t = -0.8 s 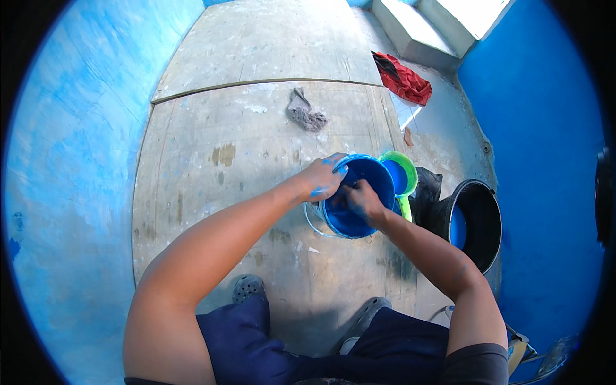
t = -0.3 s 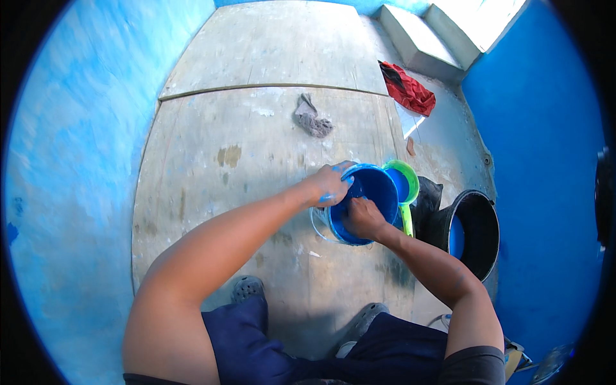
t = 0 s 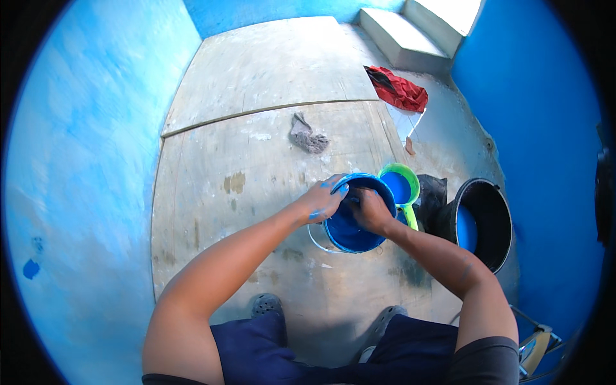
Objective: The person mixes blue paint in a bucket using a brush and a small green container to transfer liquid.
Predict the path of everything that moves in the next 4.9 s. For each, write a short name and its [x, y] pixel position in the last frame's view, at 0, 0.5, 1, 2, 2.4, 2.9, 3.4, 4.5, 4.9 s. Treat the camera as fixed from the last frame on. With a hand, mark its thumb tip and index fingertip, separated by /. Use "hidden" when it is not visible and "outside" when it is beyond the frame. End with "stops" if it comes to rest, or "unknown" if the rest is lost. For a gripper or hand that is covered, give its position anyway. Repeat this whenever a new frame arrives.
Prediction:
dark paint brush: [352, 199] [340, 211] [338, 216] [349, 199] [359, 188] [349, 208] [354, 214] [366, 198] [359, 198]
left hand: [347, 188]/[346, 179] [345, 190]/[343, 181] [357, 189]/[355, 177] [344, 180]/[346, 175] [356, 181]/[355, 175] stops
right hand: [351, 203]/[348, 197] [339, 217]/[339, 215] [344, 225]/[343, 219] [350, 207]/[352, 203] [351, 193]/[347, 194] [347, 212]/[345, 213] [354, 225]/[354, 222] [365, 207]/[362, 204] [350, 208]/[345, 202]

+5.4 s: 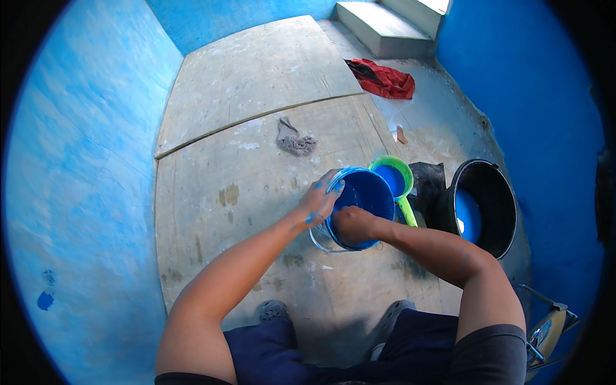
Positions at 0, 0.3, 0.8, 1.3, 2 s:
dark paint brush: [337, 218] [354, 192] [340, 208] [348, 209] [340, 213]
left hand: [342, 181]/[343, 175] [340, 182]/[341, 175] [331, 182]/[332, 175] [327, 181]/[328, 174] [345, 182]/[347, 175]
right hand: [341, 228]/[341, 226] [347, 201]/[341, 195] [342, 219]/[344, 218] [354, 219]/[353, 216] [342, 220]/[341, 218]

